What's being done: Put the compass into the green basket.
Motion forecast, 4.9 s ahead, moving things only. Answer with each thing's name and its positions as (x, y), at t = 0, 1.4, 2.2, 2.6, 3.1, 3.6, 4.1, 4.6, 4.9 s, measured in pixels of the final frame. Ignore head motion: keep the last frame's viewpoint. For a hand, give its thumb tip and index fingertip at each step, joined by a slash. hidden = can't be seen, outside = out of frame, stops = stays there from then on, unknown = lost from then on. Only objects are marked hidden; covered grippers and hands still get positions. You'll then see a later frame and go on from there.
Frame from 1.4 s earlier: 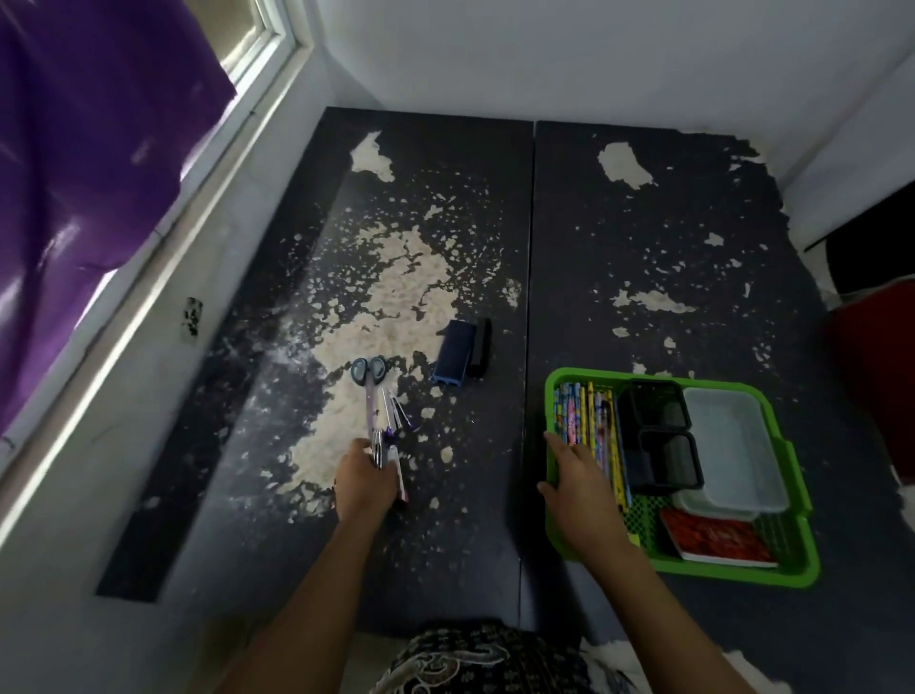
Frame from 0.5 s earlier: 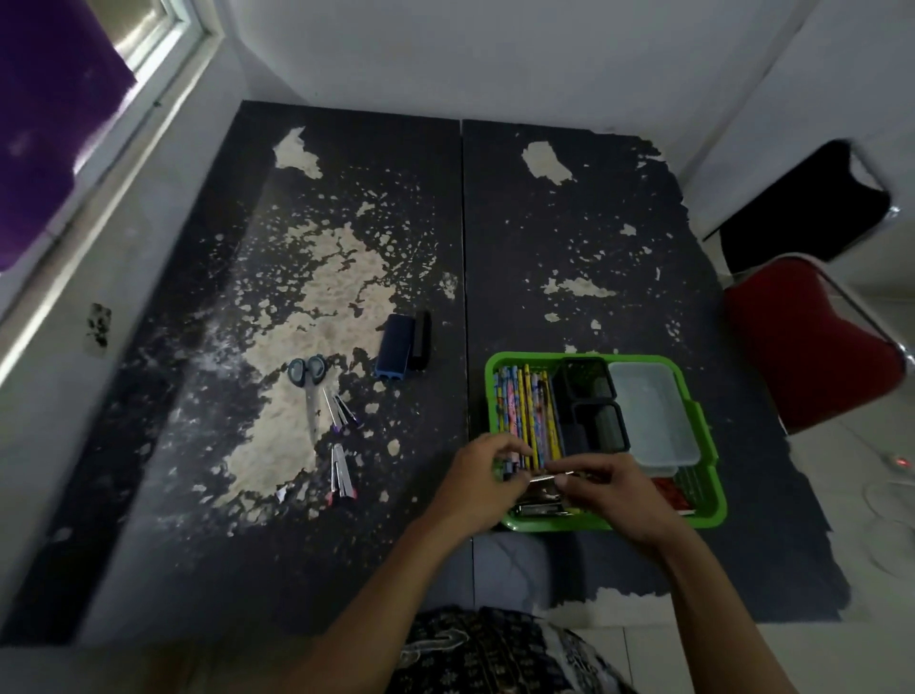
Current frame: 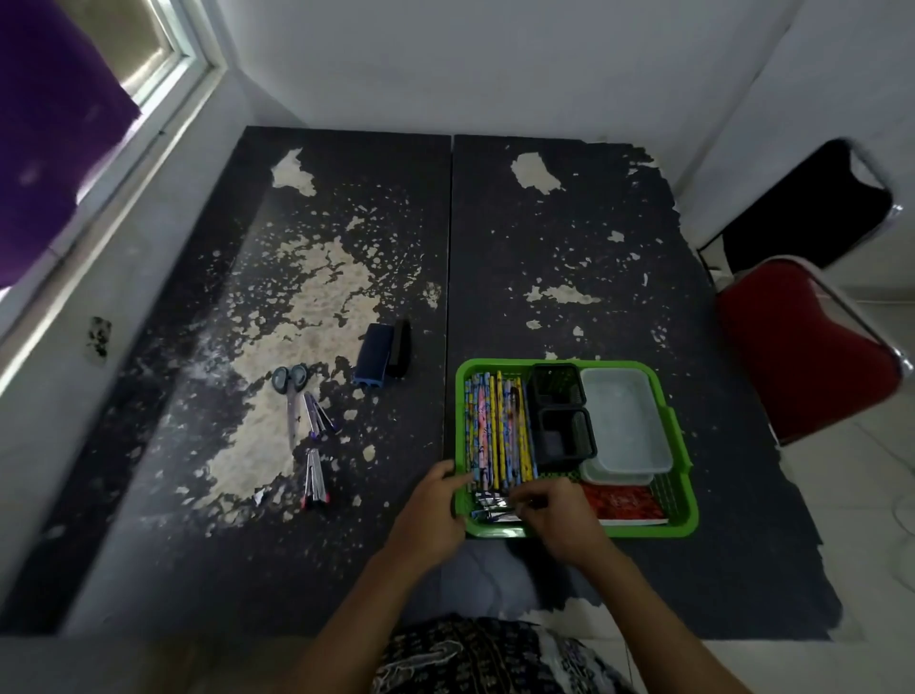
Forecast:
metal compass: (315, 479) (317, 454) (527, 504) (510, 498) (481, 499) hidden hidden hidden hidden
metal compass with purple parts: (317, 415) (317, 415) (317, 415) (317, 415) (317, 415) (307, 393) (392, 433) (501, 484) (511, 500)
left hand: (463, 517)/(470, 468) (334, 459)/(317, 453) (467, 493)/(462, 434) (464, 496)/(455, 432) (453, 498)/(437, 455) (337, 422)/(319, 386) (355, 398)/(353, 409) (489, 457)/(498, 478) (474, 464)/(482, 461)
right hand: (519, 509)/(508, 498) (447, 457)/(458, 399) (543, 516)/(549, 507) (528, 514)/(538, 516) (474, 467)/(478, 425) (459, 465)/(462, 436) (462, 465)/(462, 438) (518, 492)/(511, 469) (536, 515)/(534, 506)

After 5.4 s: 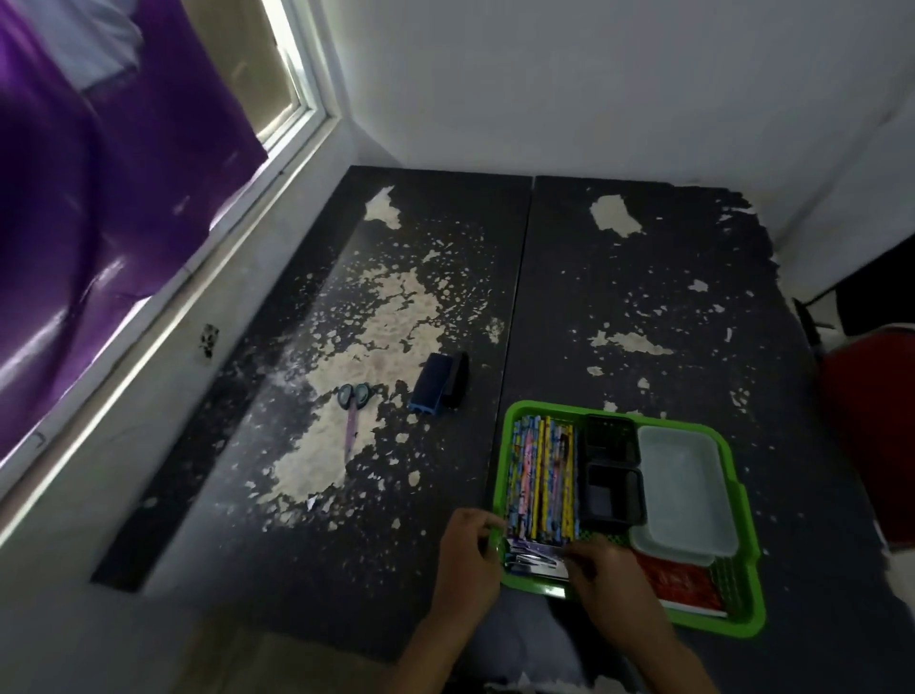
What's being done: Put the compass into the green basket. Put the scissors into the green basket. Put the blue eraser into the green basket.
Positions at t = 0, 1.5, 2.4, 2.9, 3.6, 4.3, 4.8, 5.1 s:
blue-handled scissors: (352, 412) (364, 418) (419, 411) (639, 561) (661, 573) stops
left hand: (482, 553)/(509, 530) (347, 449)/(346, 443) (406, 447)/(413, 448) (597, 570)/(597, 583) (623, 558)/(628, 547) (560, 499)/(566, 492) (438, 417)/(440, 402) (436, 395)/(415, 364)
right hand: (569, 564)/(555, 554) (488, 473)/(509, 430) (492, 466)/(511, 434) (671, 547)/(669, 532) (696, 582)/(702, 581) (585, 507)/(581, 499) (504, 459)/(492, 449) (501, 448)/(497, 434)

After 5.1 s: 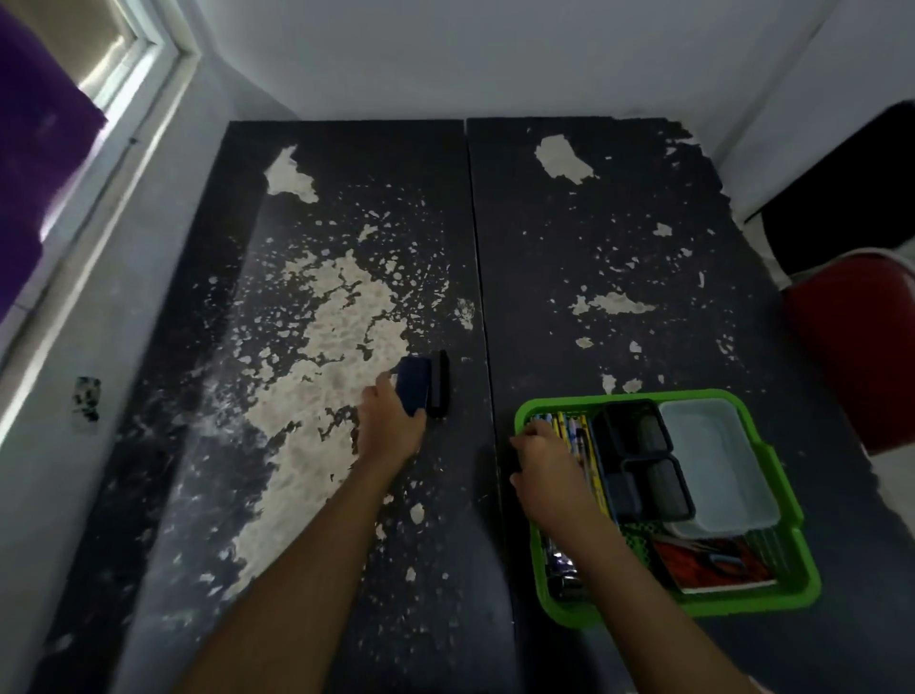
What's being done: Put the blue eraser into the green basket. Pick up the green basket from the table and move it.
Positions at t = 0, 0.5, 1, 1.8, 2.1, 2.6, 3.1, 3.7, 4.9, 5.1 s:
blue eraser: (413, 384) (433, 379) (561, 441) (549, 455) stops
black eraser: (440, 384) (440, 384) (440, 384) (434, 378) (497, 370) (588, 451) stops
green basket: (662, 501) (662, 501) (662, 501) (662, 501) (662, 501) (662, 501) (662, 501) (660, 505) outside outside
left hand: (424, 411)/(388, 377) (462, 404)/(424, 369) (594, 464)/(554, 424) (453, 397)/(426, 390) (524, 387)/(495, 377) (602, 470)/(570, 429) (544, 478)/(529, 449) (540, 493)/(543, 514) outside outside
right hand: (524, 467)/(513, 449) (522, 469)/(510, 447) (596, 449)/(572, 444) (580, 455)/(573, 438) (611, 432)/(606, 411) (617, 445)/(615, 432) (683, 444)/(681, 425) (791, 466)/(773, 486) outside outside

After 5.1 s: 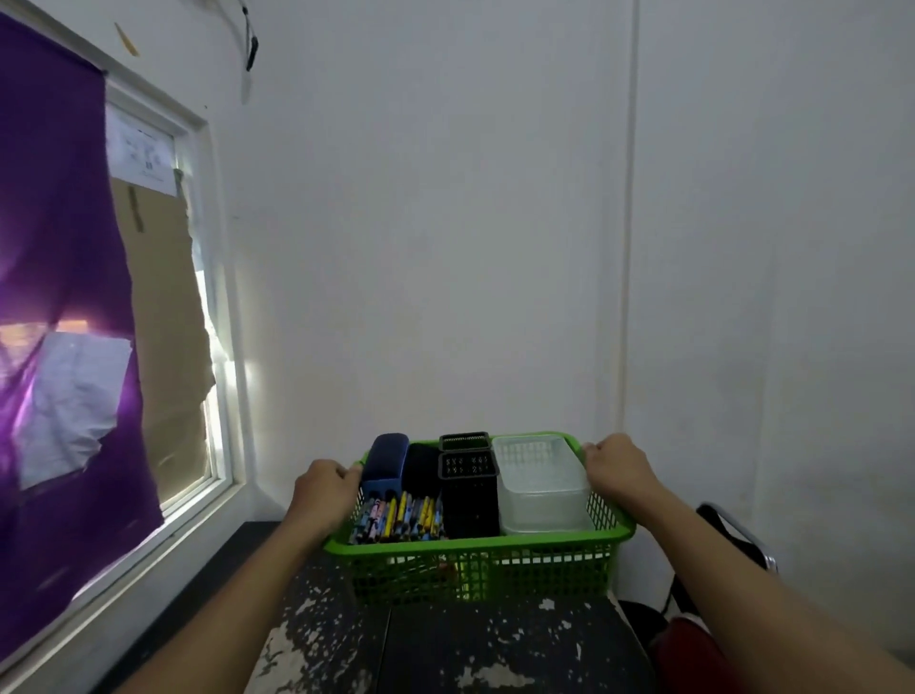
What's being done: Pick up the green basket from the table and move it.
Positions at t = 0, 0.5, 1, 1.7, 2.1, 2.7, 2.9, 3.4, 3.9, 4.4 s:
green basket: (479, 518) (520, 552) (599, 577) outside outside outside outside (898, 558) (846, 604) (824, 687)
left hand: (356, 461)/(351, 497) (398, 497)/(392, 537) (482, 507)/(477, 544) (772, 534)/(778, 560) (850, 506)/(853, 525) (858, 449)/(855, 464) (839, 461)/(836, 475) (812, 537)/(810, 545) (781, 583)/(784, 588) (769, 665)/(773, 669)
right hand: (590, 444)/(596, 467) (626, 479)/(630, 507) (730, 517)/(732, 549) outside outside outside outside outside (890, 585)/(900, 595) (861, 671)/(871, 680)

